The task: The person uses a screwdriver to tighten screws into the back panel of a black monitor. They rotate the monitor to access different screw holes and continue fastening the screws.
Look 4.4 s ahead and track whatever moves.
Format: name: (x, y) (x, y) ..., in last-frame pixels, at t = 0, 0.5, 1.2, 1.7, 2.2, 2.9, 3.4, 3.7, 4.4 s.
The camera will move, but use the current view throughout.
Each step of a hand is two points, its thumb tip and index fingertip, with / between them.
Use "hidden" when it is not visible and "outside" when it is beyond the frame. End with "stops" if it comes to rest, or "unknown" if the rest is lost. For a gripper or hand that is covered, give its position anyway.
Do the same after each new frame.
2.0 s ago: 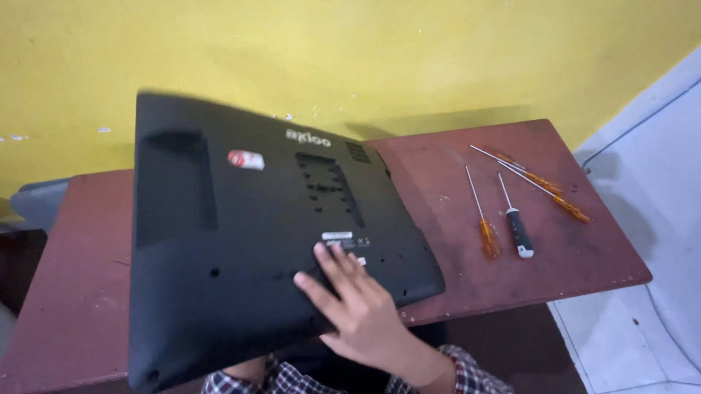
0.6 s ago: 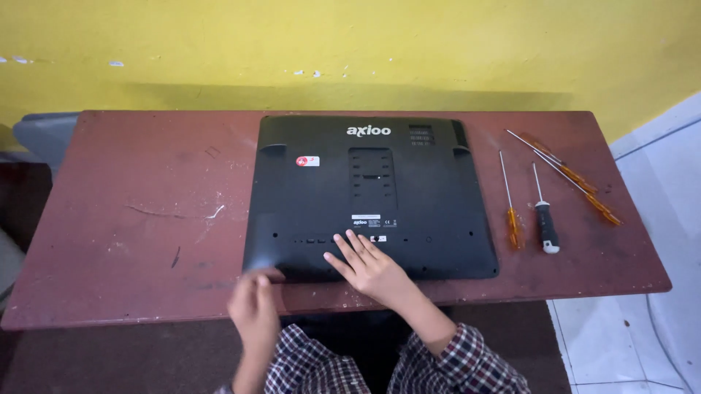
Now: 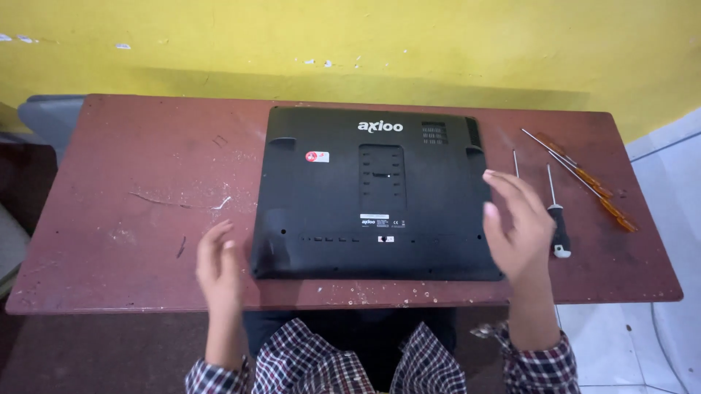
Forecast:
orange-handled screwdriver: (517, 170) (517, 170) (517, 170) (517, 170) (534, 202) (283, 237) (167, 219) (101, 189) (78, 199)
left hand: (229, 245)/(229, 227) (291, 223)/(284, 202) (303, 215)/(289, 188) (303, 220)/(290, 203) (304, 218)/(292, 196) (183, 270)/(190, 255) (151, 276)/(168, 252) (151, 275)/(169, 252) (217, 268)/(232, 248)
right hand: (486, 204)/(483, 178) (475, 227)/(483, 209) (454, 222)/(478, 192) (456, 222)/(478, 196) (520, 235)/(548, 235) (400, 223)/(381, 220) (292, 229)/(300, 225) (252, 241)/(265, 235) (197, 264)/(185, 256)

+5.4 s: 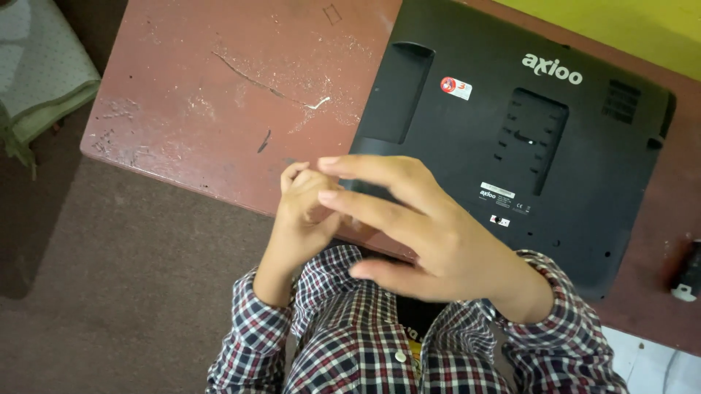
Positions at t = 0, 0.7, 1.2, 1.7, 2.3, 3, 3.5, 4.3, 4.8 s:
orange-handled screwdriver: hidden (354, 213) (368, 232) (375, 220) (359, 213) (392, 200) (369, 209) (344, 232) (356, 212)
left hand: (342, 203)/(343, 212) (348, 212)/(350, 197) (360, 218)/(356, 201) (363, 216)/(355, 202) (335, 206)/(332, 212) (331, 209)/(331, 199) (331, 210)/(333, 199) (342, 206)/(336, 215) (341, 203)/(353, 205)
right hand: (352, 270)/(323, 196) (349, 218)/(346, 188) (364, 269)/(349, 204) (355, 247)/(371, 182) (375, 231)/(346, 195) (406, 186)/(428, 145) (386, 201)/(390, 159) (379, 249)/(341, 211) (387, 219)/(356, 193)

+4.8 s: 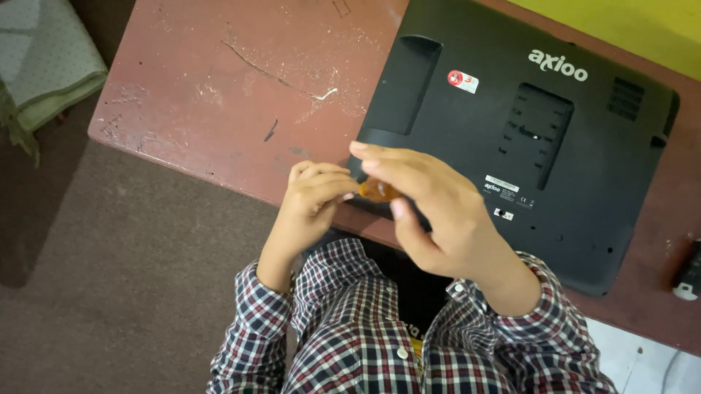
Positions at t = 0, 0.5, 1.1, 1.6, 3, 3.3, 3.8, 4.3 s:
orange-handled screwdriver: (366, 190) (371, 215) (389, 164) (406, 167) (384, 186) (404, 181) (454, 148) (479, 148)
left hand: (347, 191)/(359, 192) (357, 198)/(352, 204) (301, 188)/(310, 187) (312, 181)/(320, 179) (313, 172)/(320, 171) (279, 169)/(290, 166) (344, 191)/(342, 182) (315, 148)/(313, 148)
right hand: (397, 195)/(367, 167) (347, 232)/(376, 164) (357, 184)/(356, 183) (362, 183)/(361, 183) (347, 195)/(347, 186) (351, 191)/(353, 185) (386, 168)/(380, 173) (410, 158)/(398, 162)

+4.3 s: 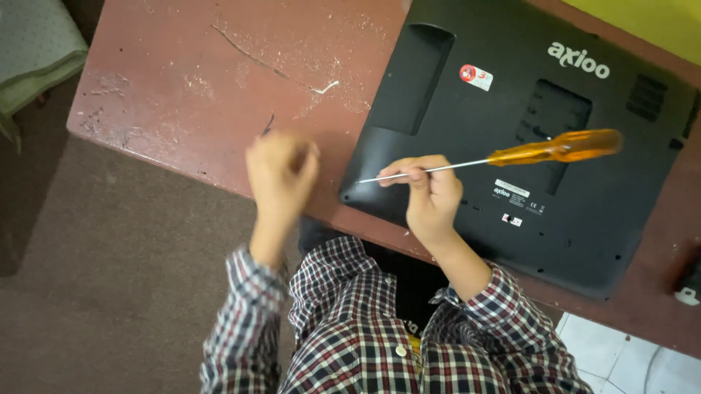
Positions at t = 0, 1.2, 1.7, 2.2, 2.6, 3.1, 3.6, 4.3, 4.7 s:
orange-handled screwdriver: (492, 160) (498, 3) (471, 27) (442, 64) (441, 64) (456, 46) (457, 56) (444, 46) outside
left hand: (314, 148)/(311, 149) (392, 160)/(391, 123) (396, 167)/(394, 135) (392, 164)/(390, 129) (400, 93)/(411, 84) (406, 90)/(406, 78) (406, 91)/(405, 77) (401, 91)/(395, 81) (388, 69)/(405, 56)
right hand: (417, 168)/(403, 170) (431, 31)/(427, 47) (415, 47)/(414, 66) (397, 76)/(399, 81) (397, 70)/(391, 60) (399, 85)/(423, 59) (409, 39)/(411, 54) outside outside

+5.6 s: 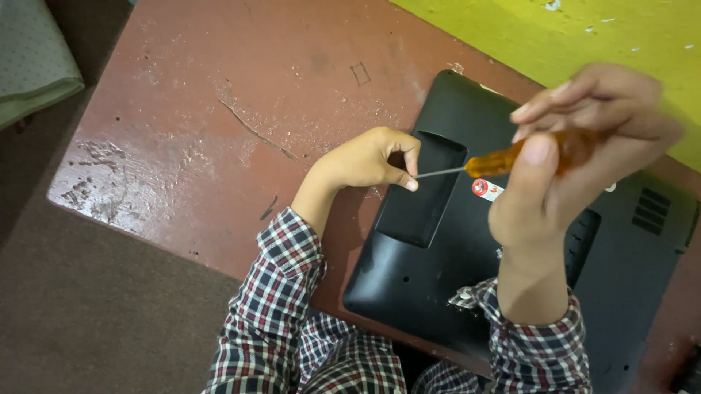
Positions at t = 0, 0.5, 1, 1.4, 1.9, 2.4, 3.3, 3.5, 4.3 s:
orange-handled screwdriver: (471, 167) (459, 162) (457, 146) (466, 159) (450, 164) (468, 157) (491, 147) (493, 148) (545, 137)
left hand: (417, 189)/(410, 178) (419, 189)/(410, 176) (413, 184)/(420, 184) (412, 199)/(420, 180) (411, 190)/(404, 178) (410, 183)/(414, 182) (390, 175)/(402, 176) (395, 175)/(401, 179) (267, 142)/(265, 141)
right hand: (551, 123)/(586, 111) (577, 165)/(532, 115) (557, 145)/(541, 88) (553, 160)/(547, 119) (529, 178)/(513, 109) (528, 161)/(522, 122) (531, 121)/(559, 71) (540, 127)/(563, 68) (681, 124)/(683, 148)

